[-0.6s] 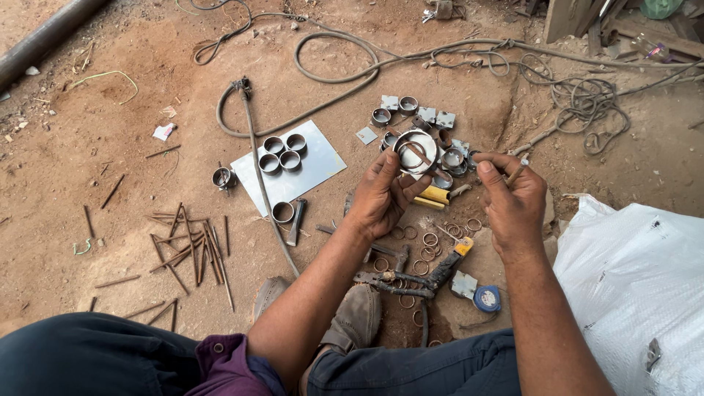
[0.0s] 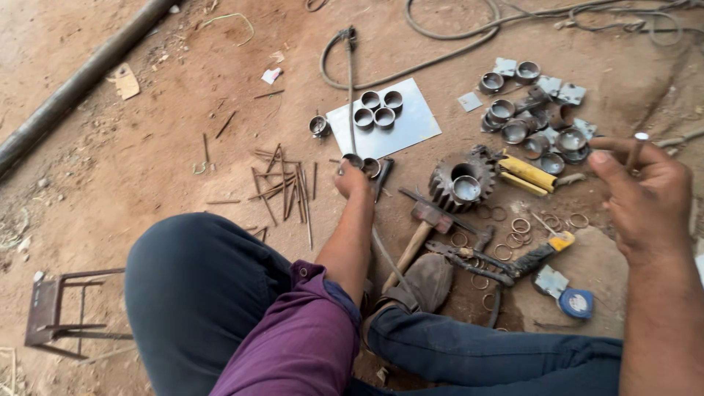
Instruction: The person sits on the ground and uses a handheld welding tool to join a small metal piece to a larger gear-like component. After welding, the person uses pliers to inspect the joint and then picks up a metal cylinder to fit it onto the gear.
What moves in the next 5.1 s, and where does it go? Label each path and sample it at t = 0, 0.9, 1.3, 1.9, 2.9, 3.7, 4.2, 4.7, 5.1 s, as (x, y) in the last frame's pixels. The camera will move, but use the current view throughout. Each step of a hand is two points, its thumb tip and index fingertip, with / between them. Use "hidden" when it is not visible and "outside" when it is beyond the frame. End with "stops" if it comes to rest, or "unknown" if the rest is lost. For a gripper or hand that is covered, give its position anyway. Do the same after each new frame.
metal cup with a rod through it: (351, 164) (323, 160) stops
short rusty metal rod: (636, 153) (530, 177) (506, 182) (491, 217) (490, 219) (490, 214) (512, 198) stops
shallow round metal cup: (466, 188) (466, 188) (466, 188) (467, 193) (470, 198) (482, 200) (501, 187) stops
left hand: (343, 159)/(349, 167) (374, 167)/(369, 160) (408, 193)/(405, 179) (456, 219)/(473, 174) (470, 219)/(468, 181) (481, 224)/(484, 182) (466, 245)/(464, 235) (452, 260)/(447, 259) (458, 252)/(455, 250)
right hand: (594, 159)/(595, 148) (541, 170)/(543, 160) (523, 195)/(516, 188) (503, 235)/(502, 226) (498, 232)/(497, 224) (500, 225)/(495, 215) (521, 212)/(518, 206) stops

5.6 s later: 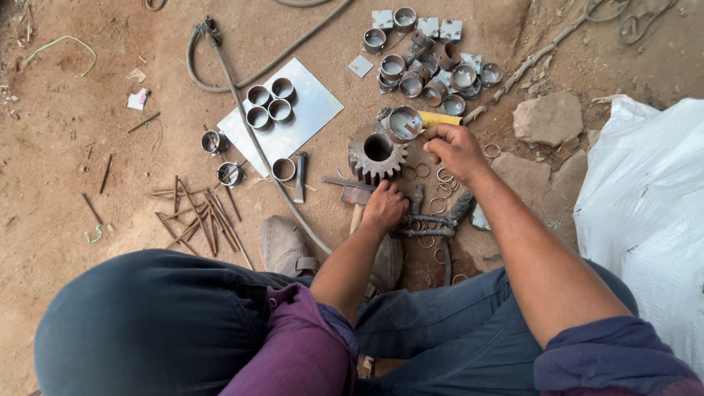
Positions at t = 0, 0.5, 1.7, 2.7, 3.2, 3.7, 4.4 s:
short rusty metal rod: (417, 132) (432, 116) (406, 114) (403, 116) (401, 111) (378, 106) (365, 117)
shallow round metal cup: (405, 123) (419, 105) (400, 104) (401, 108) (399, 107) (373, 101) (361, 117)
left hand: (400, 208)/(399, 206) (411, 179)/(404, 176) (413, 129)/(385, 91) (402, 131)/(390, 90) (400, 131)/(391, 88) (375, 125)/(364, 92) (339, 112)/(344, 110)
right hand: (429, 146)/(425, 143) (442, 129)/(437, 129) (423, 128)/(422, 121) (412, 126)/(425, 123) (409, 125)/(424, 123) (382, 130)/(399, 114) (388, 127)/(391, 121)

